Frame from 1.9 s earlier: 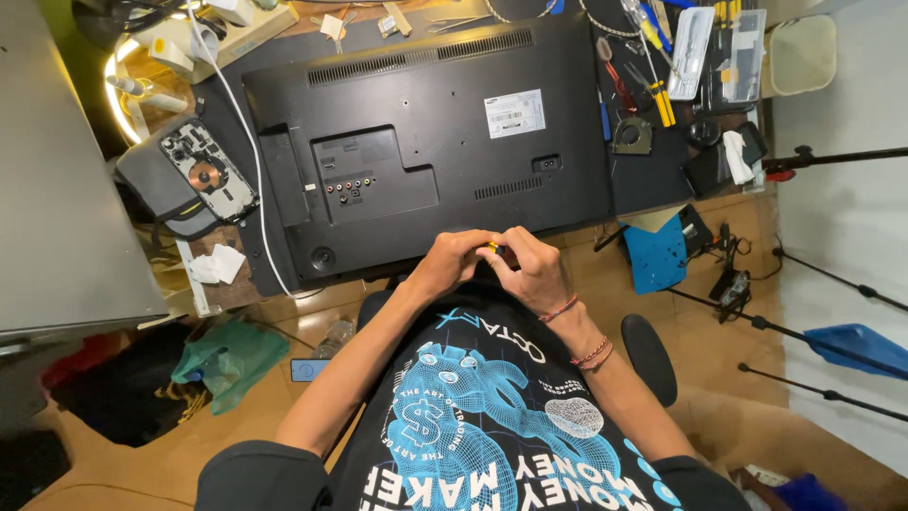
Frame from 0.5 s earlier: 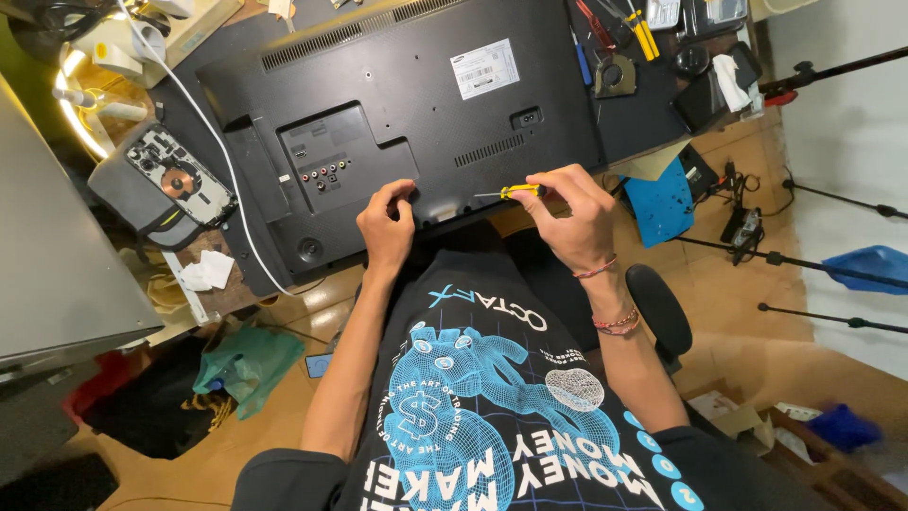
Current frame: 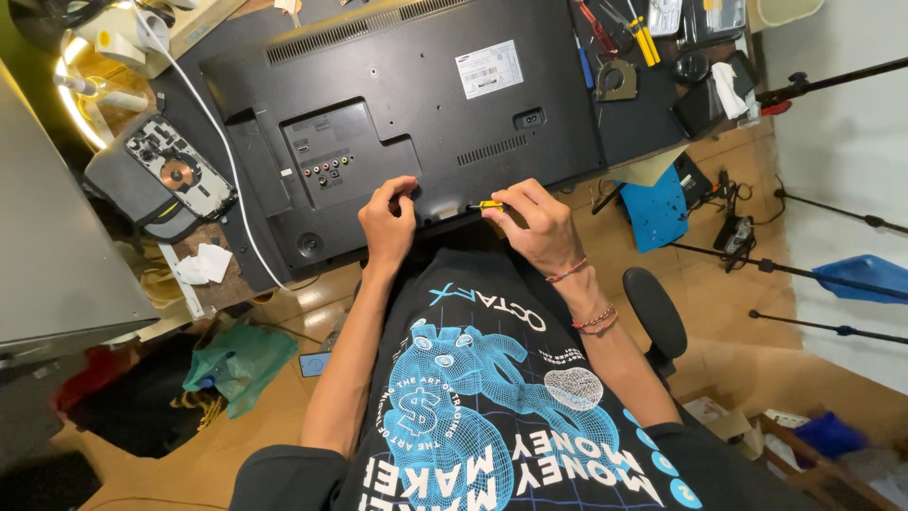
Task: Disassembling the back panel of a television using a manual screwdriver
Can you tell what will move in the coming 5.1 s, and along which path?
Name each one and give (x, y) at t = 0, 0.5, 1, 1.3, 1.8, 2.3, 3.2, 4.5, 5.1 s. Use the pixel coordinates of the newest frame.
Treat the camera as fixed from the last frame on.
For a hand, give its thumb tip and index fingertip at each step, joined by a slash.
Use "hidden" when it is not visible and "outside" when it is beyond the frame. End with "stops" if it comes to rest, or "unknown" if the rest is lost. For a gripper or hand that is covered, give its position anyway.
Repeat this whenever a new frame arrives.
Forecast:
yellow-handled screwdriver: (490, 204) (471, 205) (477, 199) (474, 202) (477, 206) (479, 205) hidden (470, 219) (470, 219)
left hand: (402, 198)/(414, 181) (417, 202)/(427, 191) (416, 202)/(425, 194) (416, 203)/(427, 194) (416, 203)/(425, 196) (416, 203)/(425, 196) (482, 211)/(482, 198) (468, 218)/(481, 218) (468, 220)/(480, 212)
right hand: (488, 208)/(493, 197) (468, 209)/(471, 203) (474, 202)/(481, 194) (471, 203)/(475, 198) (474, 208)/(481, 204) (479, 207)/(484, 202) (470, 215)/(476, 207) (466, 230)/(475, 219) (461, 230)/(471, 215)

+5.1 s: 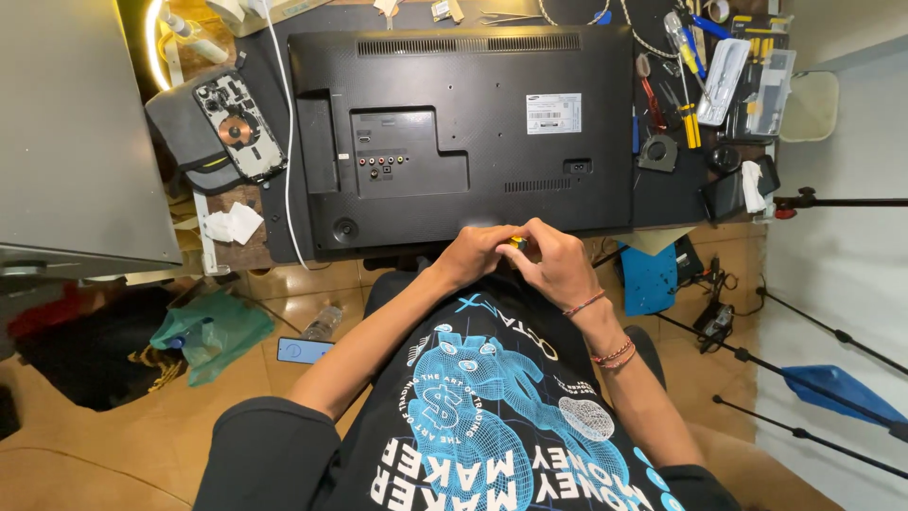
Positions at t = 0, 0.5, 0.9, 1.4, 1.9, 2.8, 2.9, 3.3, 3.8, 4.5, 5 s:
yellow-handled screwdriver: (516, 241) (519, 240) (516, 241) (513, 243) (528, 244) (552, 246) (544, 247) (528, 250) (527, 247) (557, 244) (552, 241)
left hand: (509, 242)/(523, 238) (509, 239)/(529, 239) (517, 239)/(517, 235) (516, 246)/(522, 239) (511, 239)/(515, 233) (518, 223)/(513, 212) (511, 216)/(503, 200) (504, 211)/(493, 198) (506, 195)/(510, 198) (537, 207)/(541, 204) (558, 179)/(561, 185)
right hand: (505, 250)/(519, 238) (513, 244)/(527, 240) (512, 241)/(515, 235) (515, 248)/(519, 239) (522, 239)/(517, 234) (582, 262)/(584, 253) (568, 264)/(573, 256) (543, 268)/(548, 260) (544, 266)/(545, 257) (563, 256)/(577, 249) (557, 261)/(570, 246)

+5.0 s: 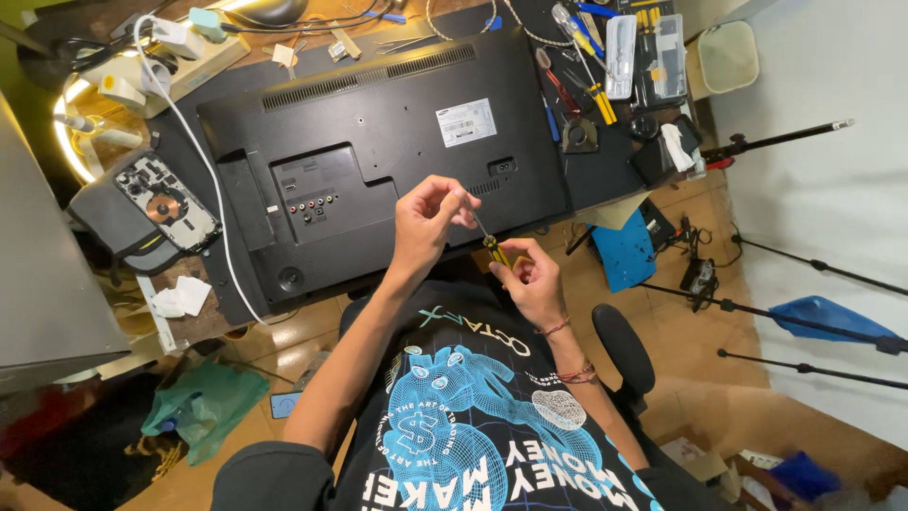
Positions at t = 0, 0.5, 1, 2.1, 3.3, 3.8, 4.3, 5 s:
yellow-handled screwdriver: (491, 244) (516, 224) (608, 158) (600, 152) stops
left hand: (462, 189)/(467, 193) (518, 169)/(520, 154) (585, 173)/(584, 161) (419, 206)/(392, 173) (345, 292)/(340, 230) (347, 293)/(338, 241) (348, 293)/(340, 243) (293, 234)/(266, 229)
right hand: (493, 264)/(502, 246) (521, 243)/(521, 218) (614, 170)/(618, 162) (473, 221)/(459, 182) (390, 277)/(359, 230) (390, 280)/(358, 232) (390, 278)/(358, 232) (386, 282)/(349, 231)

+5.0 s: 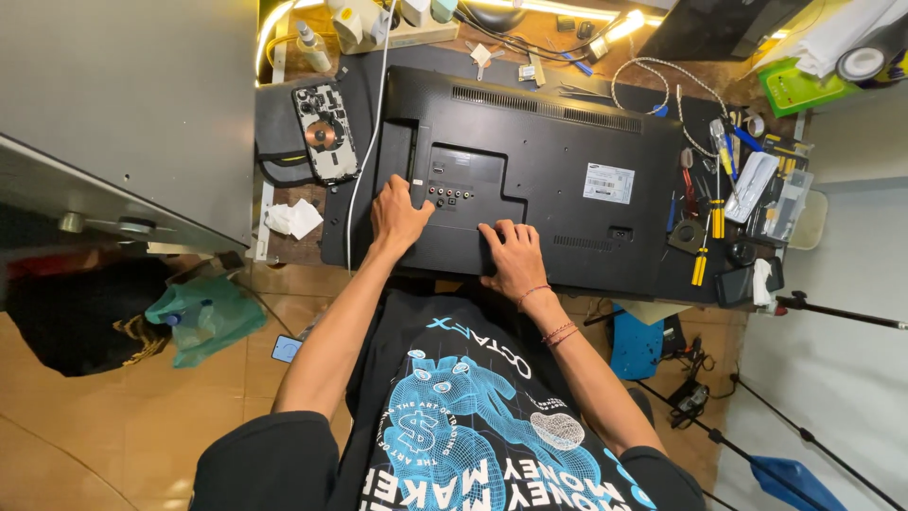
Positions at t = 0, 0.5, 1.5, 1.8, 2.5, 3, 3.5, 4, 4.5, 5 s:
left hand: (427, 206)/(406, 190) (428, 210)/(406, 196) (430, 200)/(404, 193) (429, 195)/(403, 190) (425, 157)/(402, 176) (373, 120)/(372, 97) (373, 130)/(369, 94) (373, 134)/(366, 90) (377, 136)/(366, 92) (387, 138)/(373, 98)
right hand: (488, 283)/(484, 226) (488, 284)/(484, 229) (488, 283)/(484, 229) (482, 284)/(483, 228) (425, 114)/(434, 98) (378, 100)/(394, 61) (373, 103)/(397, 61) (373, 111)/(388, 62) (397, 116)/(395, 73) (393, 85)/(398, 65)

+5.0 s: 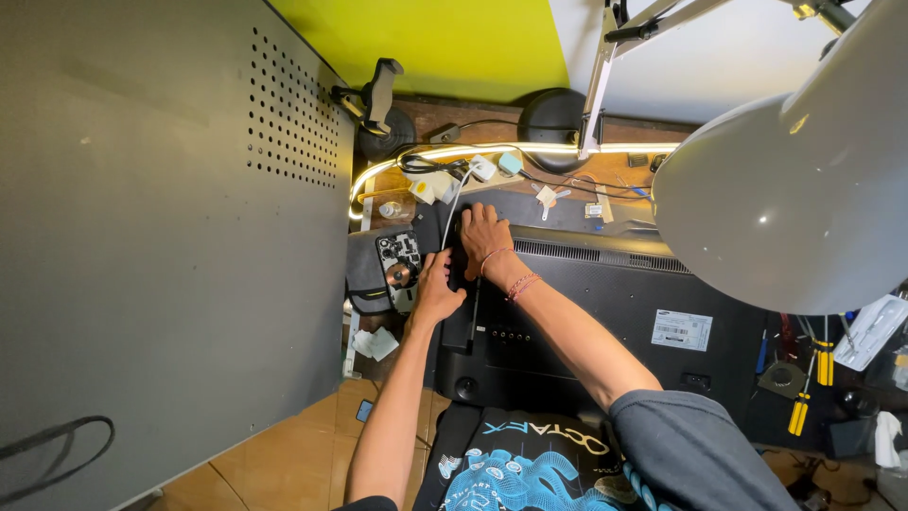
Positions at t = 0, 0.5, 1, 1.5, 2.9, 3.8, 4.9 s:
left hand: (459, 292)/(448, 251) (458, 286)/(450, 256) (457, 267)/(451, 253) (460, 265)/(452, 254) (548, 290)/(515, 250) (664, 268)/(638, 245) (698, 275)/(677, 251)
right hand: (466, 240)/(471, 225) (472, 236)/(473, 225) (472, 247)/(473, 223) (474, 257)/(472, 225) (708, 306)/(767, 297) (782, 301)/(815, 294) (786, 336)/(805, 321)

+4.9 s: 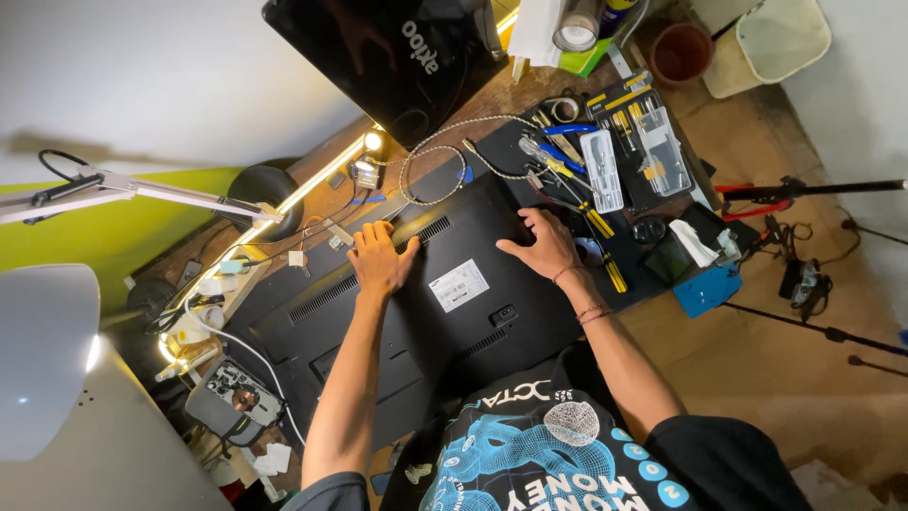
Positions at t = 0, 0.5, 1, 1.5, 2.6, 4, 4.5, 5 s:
left hand: (418, 242)/(390, 235) (488, 229)/(456, 187) (514, 192)/(485, 170) (510, 192)/(488, 174) (549, 274)/(548, 248) (581, 350)/(587, 324) (579, 356)/(587, 329) (590, 346)/(587, 325)
right hand: (500, 246)/(521, 216) (518, 262)/(540, 240) (523, 295)/(547, 250) (528, 299)/(553, 258) (550, 323)/(585, 308) (575, 361)/(601, 348) (573, 357)/(593, 350) (548, 350)/(568, 344)

